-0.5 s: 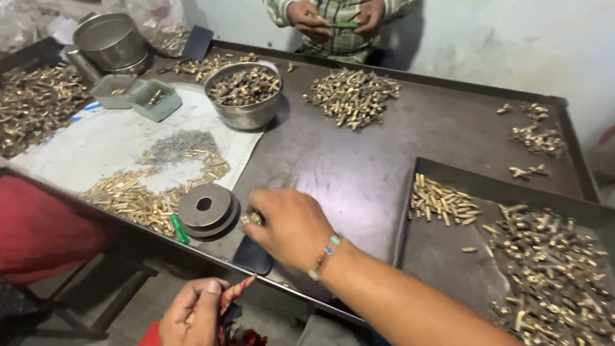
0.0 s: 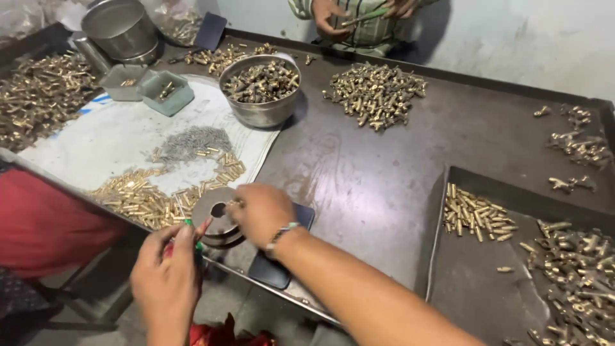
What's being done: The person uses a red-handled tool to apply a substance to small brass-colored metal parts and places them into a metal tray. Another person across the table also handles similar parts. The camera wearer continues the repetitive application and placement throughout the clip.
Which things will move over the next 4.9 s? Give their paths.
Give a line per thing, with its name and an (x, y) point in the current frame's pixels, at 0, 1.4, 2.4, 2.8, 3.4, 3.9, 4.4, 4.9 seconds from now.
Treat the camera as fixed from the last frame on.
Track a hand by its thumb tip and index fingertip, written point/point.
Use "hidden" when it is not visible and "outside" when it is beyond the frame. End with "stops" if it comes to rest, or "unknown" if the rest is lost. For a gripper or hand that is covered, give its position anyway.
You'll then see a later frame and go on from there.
red-handled tool: (183, 241) (215, 207) (231, 261) (310, 254) (461, 302) (516, 339) outside outside
black smartphone: (283, 247) (296, 253) stops
small brass valve part: (234, 205) hidden (349, 192) (359, 190) stops
left hand: (184, 232)/(185, 228) (237, 207)/(208, 197) (247, 254)/(240, 246) (319, 251)/(318, 246) (488, 304)/(478, 301) (544, 335)/(517, 335) (549, 327)/(537, 335) (537, 335)/(542, 338)
right hand: (229, 208)/(240, 206) (328, 240)/(339, 238) (357, 184)/(358, 179) (522, 252)/(517, 237) outside/(549, 338) outside/(557, 342) outside outside

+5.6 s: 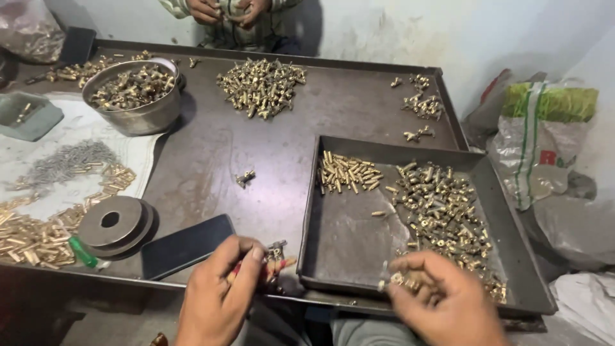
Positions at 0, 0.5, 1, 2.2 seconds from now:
red-handled tool: (259, 269) (249, 276) (247, 264) (341, 251)
small brass valve part: (394, 281) (309, 225) (259, 181) (259, 181)
left hand: (257, 252)/(261, 252) (247, 258)/(251, 262) (244, 248)/(250, 259) (349, 236)/(345, 233)
right hand: (397, 288)/(393, 272) (299, 235)/(305, 224) (355, 170)/(354, 158) (406, 238)/(395, 240)

